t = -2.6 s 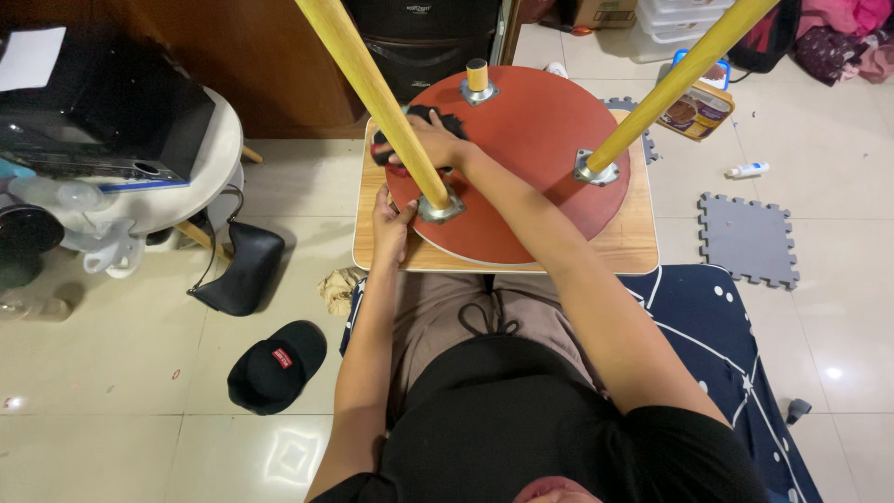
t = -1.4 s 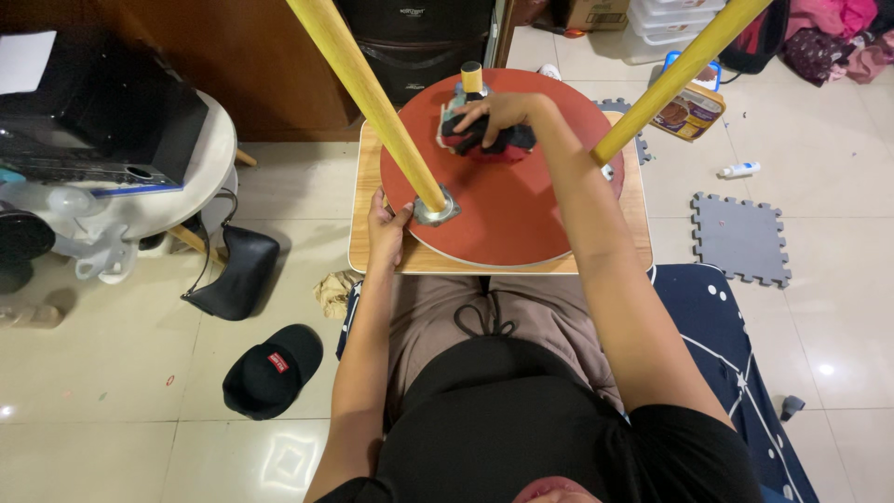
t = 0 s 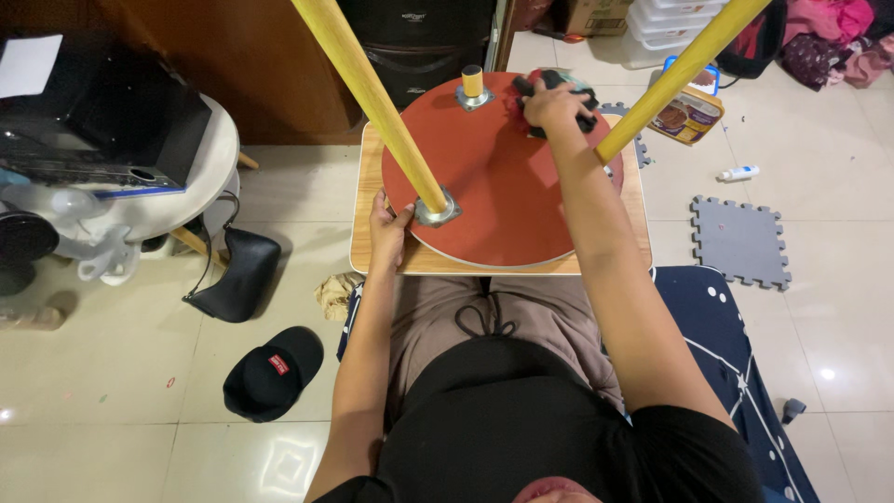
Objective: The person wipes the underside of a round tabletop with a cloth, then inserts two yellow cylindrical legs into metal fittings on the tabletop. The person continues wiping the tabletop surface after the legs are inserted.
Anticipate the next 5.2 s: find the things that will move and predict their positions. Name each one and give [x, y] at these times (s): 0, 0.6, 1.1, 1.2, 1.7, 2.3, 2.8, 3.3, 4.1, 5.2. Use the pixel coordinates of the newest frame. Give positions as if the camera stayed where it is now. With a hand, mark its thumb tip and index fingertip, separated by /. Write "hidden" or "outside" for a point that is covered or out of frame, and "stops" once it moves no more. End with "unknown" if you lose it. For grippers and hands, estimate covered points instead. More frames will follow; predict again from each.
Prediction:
black, red and teal cloth: [556, 103] [564, 125] [493, 145] [471, 149] [494, 155] [514, 168] [492, 208] [550, 210] [540, 207] [553, 188]
right hand: [520, 95]/[536, 76] [541, 110]/[582, 91] [466, 163]/[470, 129] [451, 174]/[444, 143] [483, 179]/[463, 155] [500, 195]/[486, 167] [472, 239]/[458, 212] [534, 235]/[526, 202] [519, 236]/[511, 202] [536, 214]/[534, 177]

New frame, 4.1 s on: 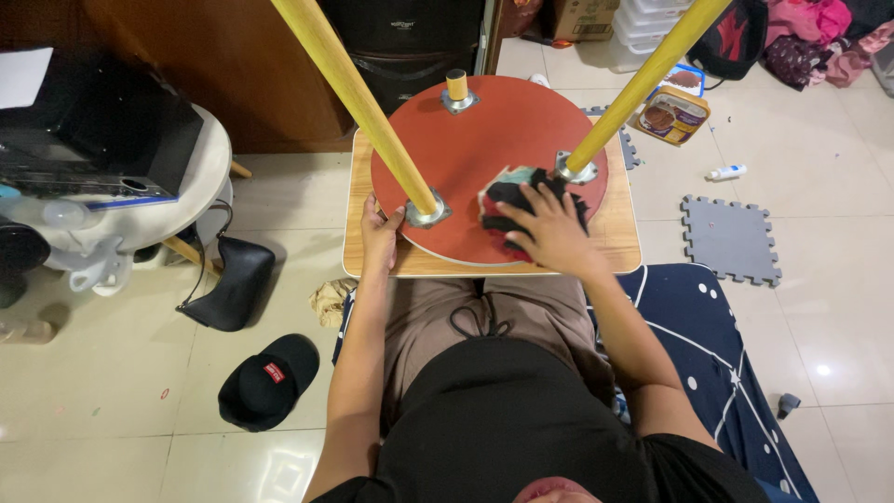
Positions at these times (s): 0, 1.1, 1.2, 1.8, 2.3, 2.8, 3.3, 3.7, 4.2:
black, red and teal cloth: [529, 208] [541, 189] [541, 189] [481, 216] [513, 211] [551, 196] [499, 183] [458, 159] [412, 146]
right hand: [510, 238]/[500, 204] [525, 216]/[523, 179] [525, 217]/[522, 180] [456, 252]/[445, 221] [492, 247]/[482, 216] [526, 226]/[521, 195] [476, 216]/[461, 186] [435, 189]/[416, 163] [380, 186]/[363, 155]

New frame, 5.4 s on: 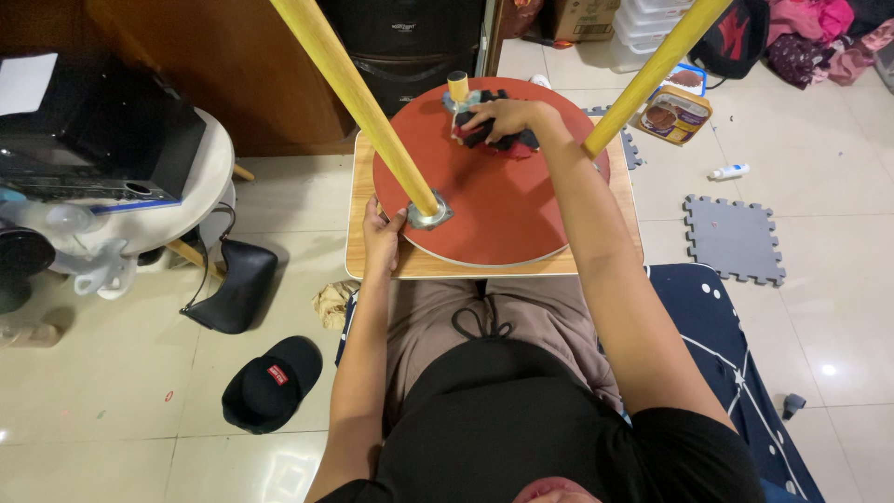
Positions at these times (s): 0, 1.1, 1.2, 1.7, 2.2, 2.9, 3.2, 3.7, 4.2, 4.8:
black, red and teal cloth: [494, 122] [519, 98] [518, 98] [544, 103] [557, 119] [445, 141] [415, 135] [423, 117] [406, 131] [434, 154]
right hand: [479, 153]/[444, 134] [486, 112]/[472, 94] [483, 111]/[471, 91] [498, 101]/[515, 79] [518, 108]/[558, 92] [415, 172]/[405, 144] [391, 170]/[374, 135] [379, 137]/[377, 103] [364, 167]/[354, 131] [413, 194]/[388, 170]

